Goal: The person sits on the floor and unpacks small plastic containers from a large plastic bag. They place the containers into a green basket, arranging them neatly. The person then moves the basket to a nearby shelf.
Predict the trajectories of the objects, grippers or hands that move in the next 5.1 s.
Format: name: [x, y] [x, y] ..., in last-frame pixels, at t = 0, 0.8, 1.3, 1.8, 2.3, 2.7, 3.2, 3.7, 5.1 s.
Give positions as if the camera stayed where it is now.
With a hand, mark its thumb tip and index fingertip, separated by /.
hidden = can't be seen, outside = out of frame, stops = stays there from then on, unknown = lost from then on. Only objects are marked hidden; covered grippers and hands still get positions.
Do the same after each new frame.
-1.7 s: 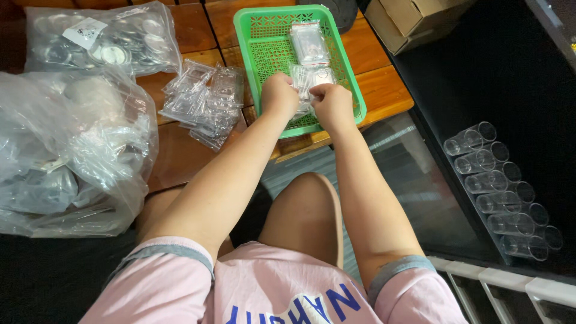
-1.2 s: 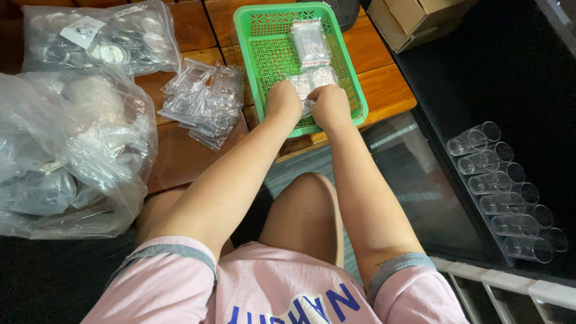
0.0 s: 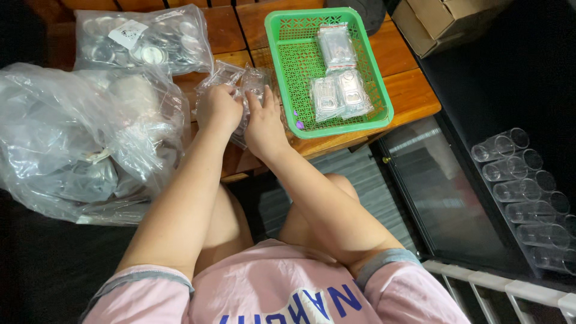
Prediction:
bottle opener in clear packet: [254, 83] [253, 85] [243, 84] [273, 59] [328, 72] [332, 88] [330, 91] hidden [327, 92]
left hand: [241, 99]/[234, 93] [238, 94]/[234, 96] [236, 83]/[235, 84] [266, 82]/[257, 77] [325, 84]/[314, 60] [326, 99]/[318, 79] [321, 99]/[318, 90] [275, 68]/[271, 61] [253, 93]/[258, 93]
right hand: [251, 118]/[248, 94] [251, 115]/[254, 95] [250, 109]/[253, 85] [284, 81]/[286, 69] [340, 86]/[340, 74] [342, 98]/[341, 88] [341, 103]/[340, 94] [305, 85]/[303, 75] [248, 117]/[253, 101]

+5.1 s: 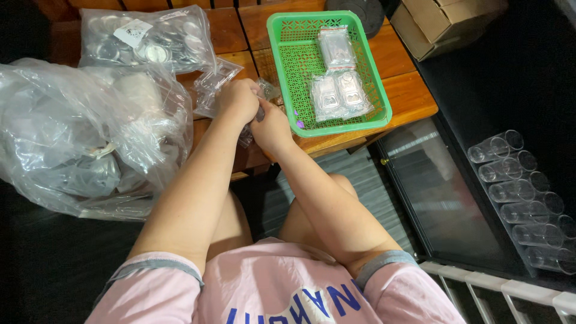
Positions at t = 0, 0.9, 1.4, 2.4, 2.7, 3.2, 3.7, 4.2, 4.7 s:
bottle opener in clear packet: [264, 92] [302, 68] [310, 91] [310, 96] [306, 98] [300, 101] stops
bottle opener in clear packet: hidden hidden hidden hidden [250, 123] [250, 123] [243, 125] [246, 124] [271, 111]
left hand: [256, 91]/[260, 92] [288, 80]/[292, 65] [299, 96]/[300, 97] [301, 98]/[310, 95] [244, 79]/[245, 71] [238, 126]/[237, 127] [236, 126]/[232, 124] [241, 131]/[229, 124] [268, 136]/[257, 116]
right hand: [250, 116]/[255, 99] [309, 92]/[314, 68] [318, 102]/[322, 91] [311, 102]/[312, 96] [282, 91]/[280, 92] [253, 122]/[263, 103] [248, 122]/[255, 118] [252, 124]/[254, 116] [281, 130]/[289, 117]

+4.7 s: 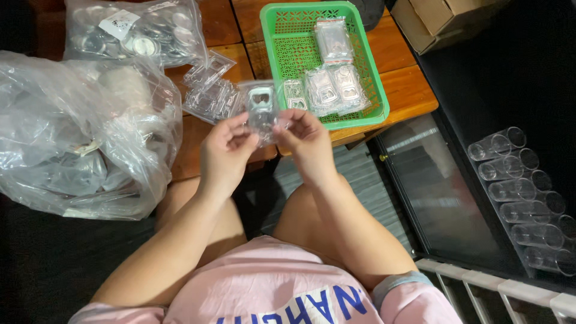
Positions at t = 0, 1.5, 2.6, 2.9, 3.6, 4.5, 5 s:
bottle opener in clear packet: [260, 110] [297, 100] [294, 100] [294, 100] [294, 100] hidden hidden
bottle opener in clear packet: hidden hidden [240, 118] [244, 122] [251, 108] [306, 84] [302, 86]
left hand: [257, 136]/[246, 115] [293, 102]/[296, 92] [227, 137]/[221, 130] [232, 140]/[225, 132] [242, 120]/[238, 116] [297, 92]/[296, 83] [310, 94]/[304, 107]
right hand: [271, 130]/[279, 116] [305, 95]/[309, 83] [242, 129]/[249, 127] [242, 131]/[247, 130] [252, 125]/[256, 122] [316, 95]/[320, 84] [310, 103]/[312, 95]

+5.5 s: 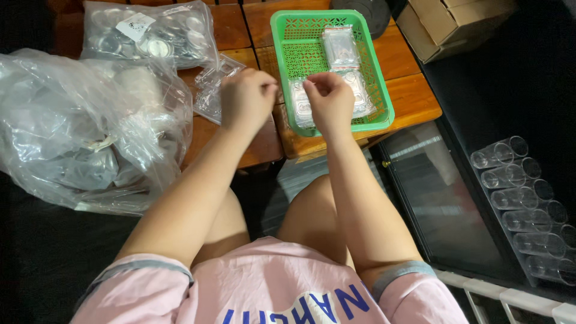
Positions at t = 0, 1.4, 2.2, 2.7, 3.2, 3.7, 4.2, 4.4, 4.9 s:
bottle opener in clear packet: hidden [238, 106] [238, 106] [239, 110] [239, 110] [240, 111] [262, 82] [285, 71] [315, 79]
left hand: [275, 87]/[275, 85] [237, 133]/[234, 135] [234, 126]/[234, 128] [244, 145]/[240, 141] [240, 139]/[234, 126] [232, 132]/[228, 125] [250, 99]/[245, 88] [273, 83]/[267, 77] [304, 92]/[304, 82]
right hand: [306, 84]/[309, 79] [240, 123]/[244, 125] [241, 123]/[245, 125] [246, 128]/[245, 130] [241, 123]/[247, 117] [247, 110]/[251, 110] [285, 73]/[286, 73] [301, 70]/[311, 65] [323, 91]/[331, 78]

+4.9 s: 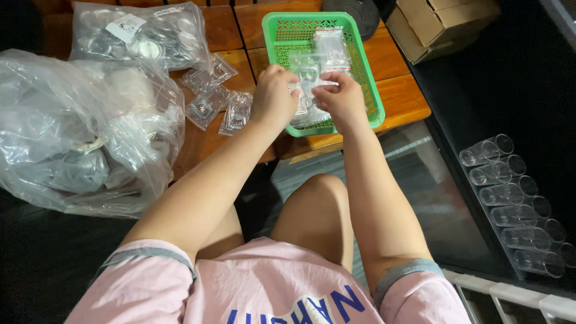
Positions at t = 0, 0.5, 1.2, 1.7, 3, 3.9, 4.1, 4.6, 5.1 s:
bottle opener in clear packet: [307, 79] [300, 90] [299, 100] stops
bottle opener in clear packet: [237, 113] [237, 113] [238, 114] [239, 115] [237, 122] [326, 61] [332, 72] [329, 90] [327, 91]
left hand: [296, 92]/[296, 82] [310, 102]/[306, 101] [282, 95]/[280, 88] [230, 127]/[223, 120] [235, 133]/[228, 124] [313, 82]/[312, 67] [321, 87]/[319, 74] [320, 104]/[318, 98] [324, 109]/[318, 104]
right hand: [315, 91]/[323, 79] [312, 105]/[311, 95] [313, 86]/[316, 78] [229, 145]/[240, 127] [245, 131]/[251, 119] [332, 79]/[338, 69] [338, 85]/[345, 76] [342, 103]/[337, 87] [336, 106]/[331, 92]

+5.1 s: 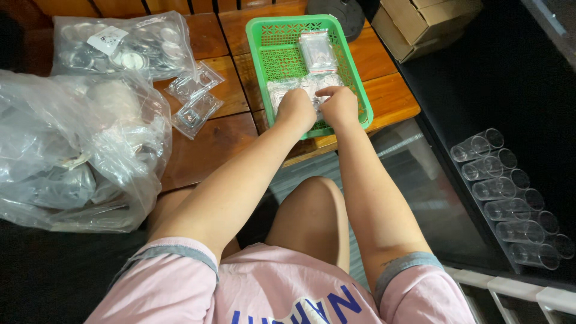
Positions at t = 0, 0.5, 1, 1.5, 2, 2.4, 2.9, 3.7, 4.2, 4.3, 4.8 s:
bottle opener in clear packet: [196, 113] [198, 110] [201, 106] [204, 109] [214, 127] [219, 118] [294, 72] [341, 85] [339, 85] [338, 85] [335, 91]
left hand: [308, 113]/[303, 107] [221, 94]/[211, 85] [197, 117]/[185, 106] [202, 122]/[191, 113] [209, 127]/[203, 117] [212, 121]/[200, 106] [291, 79]/[283, 67] [341, 96]/[332, 85] [339, 99]/[332, 90] [336, 93]/[331, 81] [202, 93]/[197, 90]
right hand: [322, 109]/[316, 95] [276, 84]/[277, 78] [210, 126]/[214, 119] [207, 130]/[212, 125] [220, 134]/[226, 123] [222, 134]/[226, 120] [305, 93]/[305, 76] [354, 94]/[350, 82] [346, 98]/[341, 90] [344, 97]/[340, 86] [229, 104]/[231, 93]

